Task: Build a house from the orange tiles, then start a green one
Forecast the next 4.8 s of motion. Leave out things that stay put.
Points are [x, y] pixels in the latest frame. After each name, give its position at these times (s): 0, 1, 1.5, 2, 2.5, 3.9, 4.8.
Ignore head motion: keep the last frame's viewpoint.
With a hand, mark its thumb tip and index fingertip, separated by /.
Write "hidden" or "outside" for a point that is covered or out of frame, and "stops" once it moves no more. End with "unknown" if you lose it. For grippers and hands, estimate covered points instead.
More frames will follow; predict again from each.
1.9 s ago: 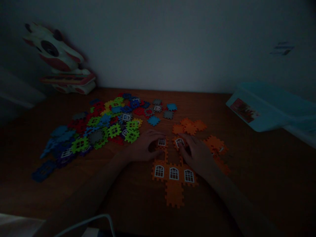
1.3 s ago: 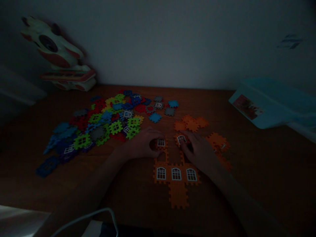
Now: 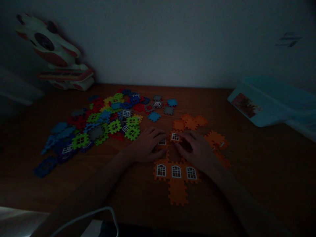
right hand: [177, 143]/[176, 135] [175, 148]/[172, 140] [175, 148]/[170, 142] [175, 148]/[169, 142] [175, 149]/[169, 143] [176, 147]/[169, 142] [175, 149]/[170, 139]

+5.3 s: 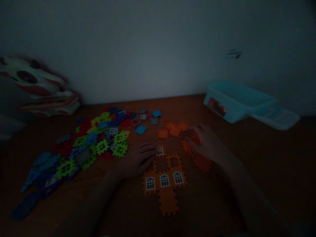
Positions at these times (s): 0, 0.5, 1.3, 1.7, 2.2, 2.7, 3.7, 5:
orange window tile: hidden hidden hidden [191, 143] [193, 135] [196, 134] [191, 133] [169, 149]
plain orange tile: [188, 146] [188, 146] [183, 140] [181, 139] [180, 139] [186, 138] stops
left hand: [152, 159]/[159, 153] [151, 158]/[159, 152] [151, 158]/[157, 145] [151, 157]/[157, 147] [151, 158]/[157, 148] [152, 157]/[157, 148] [153, 160]/[157, 149] [153, 164]/[158, 151]
right hand: [189, 137]/[187, 131] [193, 139]/[194, 132] [182, 147]/[184, 136] [183, 146]/[183, 135] [185, 136]/[185, 133] [197, 122]/[199, 126] [185, 131]/[187, 135] [171, 147]/[168, 141]

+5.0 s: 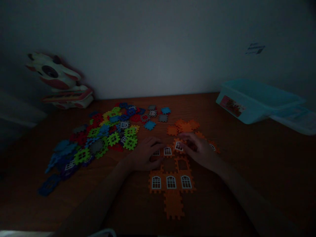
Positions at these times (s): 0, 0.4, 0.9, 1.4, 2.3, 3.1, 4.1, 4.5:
orange window tile: [213, 147] [213, 147] [213, 147] [213, 147] [213, 147] [213, 147] [211, 146] [209, 136]
left hand: [162, 159]/[167, 147] [162, 159]/[167, 147] [162, 158]/[167, 145] [162, 158]/[166, 146] [169, 159]/[177, 153] [171, 161]/[178, 158] [169, 155]/[173, 149] [157, 135]/[158, 136]
right hand: [181, 144]/[178, 138] [179, 147]/[176, 143] [176, 153]/[172, 141] [180, 159]/[175, 143] [181, 161]/[175, 148] [180, 154]/[174, 146] [205, 152]/[214, 144] [208, 135]/[213, 135]

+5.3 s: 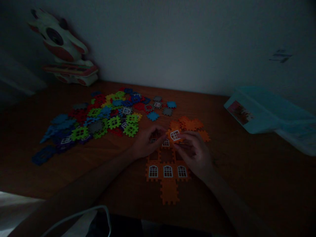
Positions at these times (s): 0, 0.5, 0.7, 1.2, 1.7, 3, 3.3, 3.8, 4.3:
orange window tile: [175, 136] [169, 136] [166, 141] [166, 155] stops
left hand: [165, 136]/[165, 132] [165, 134]/[165, 136] [165, 134]/[168, 131] [171, 150]/[172, 137] [165, 134]/[165, 135] [166, 164]/[173, 138] [165, 148]/[171, 136] [166, 149]/[168, 137] [166, 148]/[168, 136]
right hand: [178, 145]/[177, 137] [172, 152]/[176, 136] [173, 152]/[174, 134] [168, 163]/[166, 147] [167, 165]/[166, 154] [170, 156]/[170, 138] [172, 150]/[172, 141] stops

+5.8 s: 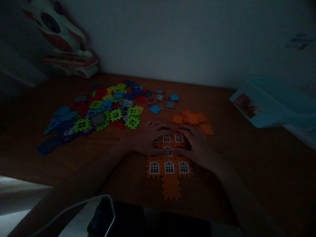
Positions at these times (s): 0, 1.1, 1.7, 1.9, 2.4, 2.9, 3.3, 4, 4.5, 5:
orange tile house assembly: [169, 167] [169, 167] [169, 165] [170, 161] [171, 159] [171, 156] stops
orange window tile: [166, 138] [166, 138] [167, 137] [168, 134] [169, 133] [170, 132] [171, 131] stops
orange window tile: [179, 138] [179, 138] [179, 138] [180, 135] hidden hidden hidden hidden [184, 132] [185, 132]
orange window tile: [168, 151] [168, 152] [168, 150] [169, 147] [170, 145] [171, 143] stops
left hand: [168, 156]/[175, 135] [168, 156]/[175, 134] [166, 143]/[171, 133] [166, 139]/[168, 131] [165, 138]/[166, 136] [170, 150]/[172, 135] [177, 161]/[174, 131] [176, 162]/[174, 131] [176, 157]/[174, 131] [172, 150]/[172, 132]
right hand: [173, 150]/[175, 132] [173, 148]/[173, 131] [172, 142]/[173, 131] [174, 140]/[174, 130] [176, 137]/[171, 134] [175, 139]/[169, 134] [173, 140]/[169, 130] [175, 137]/[173, 129] [185, 129]/[186, 122] [175, 138]/[179, 126]

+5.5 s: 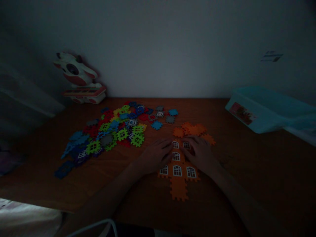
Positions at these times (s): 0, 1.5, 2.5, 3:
plain orange tile: hidden [202, 141] [203, 149] [203, 149]
right hand: [182, 146]/[182, 141] [196, 138]/[199, 131] [201, 146]/[209, 135] [205, 141]/[208, 137]

